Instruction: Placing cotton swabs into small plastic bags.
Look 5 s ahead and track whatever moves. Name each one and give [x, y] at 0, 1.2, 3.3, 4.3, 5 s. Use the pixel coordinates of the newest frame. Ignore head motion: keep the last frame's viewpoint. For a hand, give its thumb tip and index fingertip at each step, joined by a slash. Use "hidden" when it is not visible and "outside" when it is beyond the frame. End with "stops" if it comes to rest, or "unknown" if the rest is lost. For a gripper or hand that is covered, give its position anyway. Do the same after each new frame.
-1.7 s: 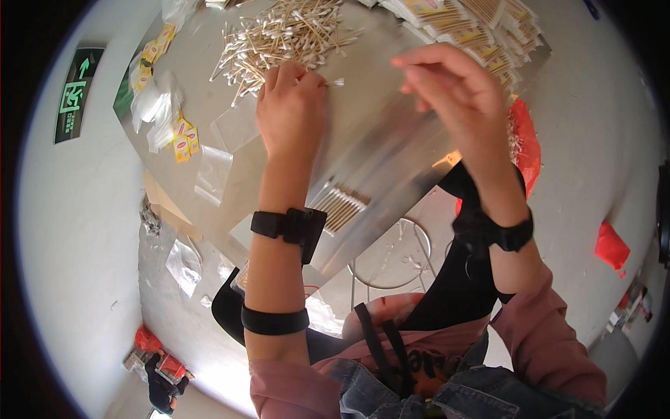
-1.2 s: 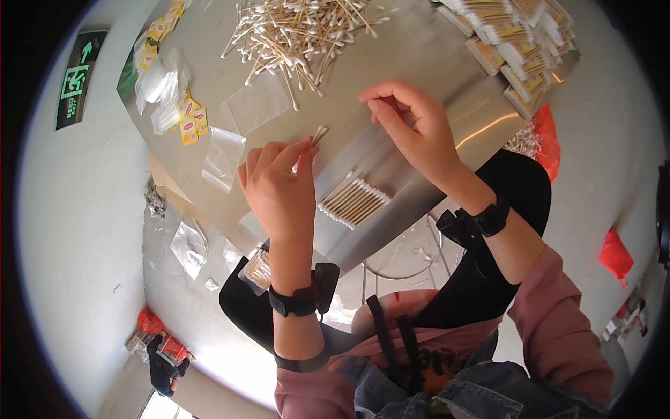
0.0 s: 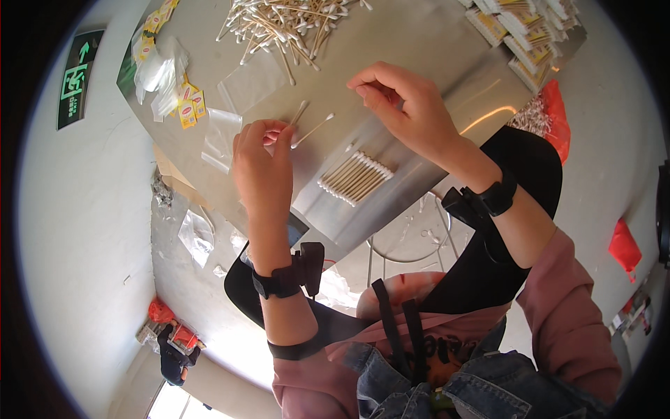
row of aligned cotton swabs: [356, 177] [356, 177] [369, 173] [356, 188] [337, 186]
single wooden cotton swab: [294, 119] [246, 136] stops
left hand: [289, 130]/[281, 129] [284, 218]/[275, 178] unknown
right hand: [362, 90]/[356, 87] [363, 132]/[341, 122] [393, 149]/[390, 158] [361, 137]/[342, 114] [326, 155]/[290, 134]

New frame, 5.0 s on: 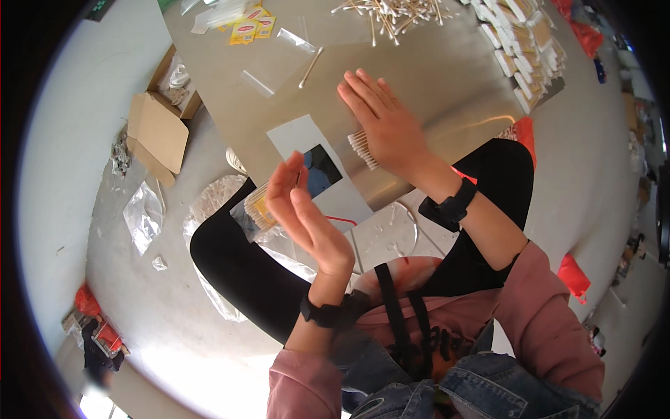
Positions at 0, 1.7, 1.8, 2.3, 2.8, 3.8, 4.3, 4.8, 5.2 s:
row of aligned cotton swabs: [373, 145] [371, 143] [359, 143] [386, 149] [384, 149] [360, 139] [358, 145] [355, 149] [348, 147]
single wooden cotton swab: [310, 67] [310, 67] [310, 67] [310, 67] [358, 116] hidden hidden hidden hidden
left hand: [290, 189]/[288, 164] [429, 188]/[389, 145] unknown
right hand: [364, 118]/[344, 86] [359, 133]/[350, 126] [360, 133]/[351, 126] [344, 83]/[339, 82] [365, 116]/[365, 114] [364, 93]/[359, 66] [366, 122]/[356, 92] [342, 117]/[342, 82] [335, 116]/[328, 82]

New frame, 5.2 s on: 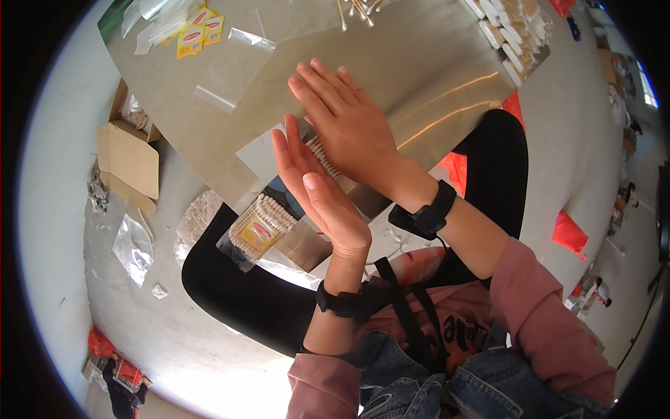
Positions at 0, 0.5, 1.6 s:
row of aligned cotton swabs: [333, 153] [336, 149] [301, 183]
left hand: [304, 172]/[275, 127] [205, 214]/[197, 202] [232, 191]/[246, 206]
right hand: [313, 118]/[299, 82] [322, 114]/[299, 78] [289, 141]/[262, 115]

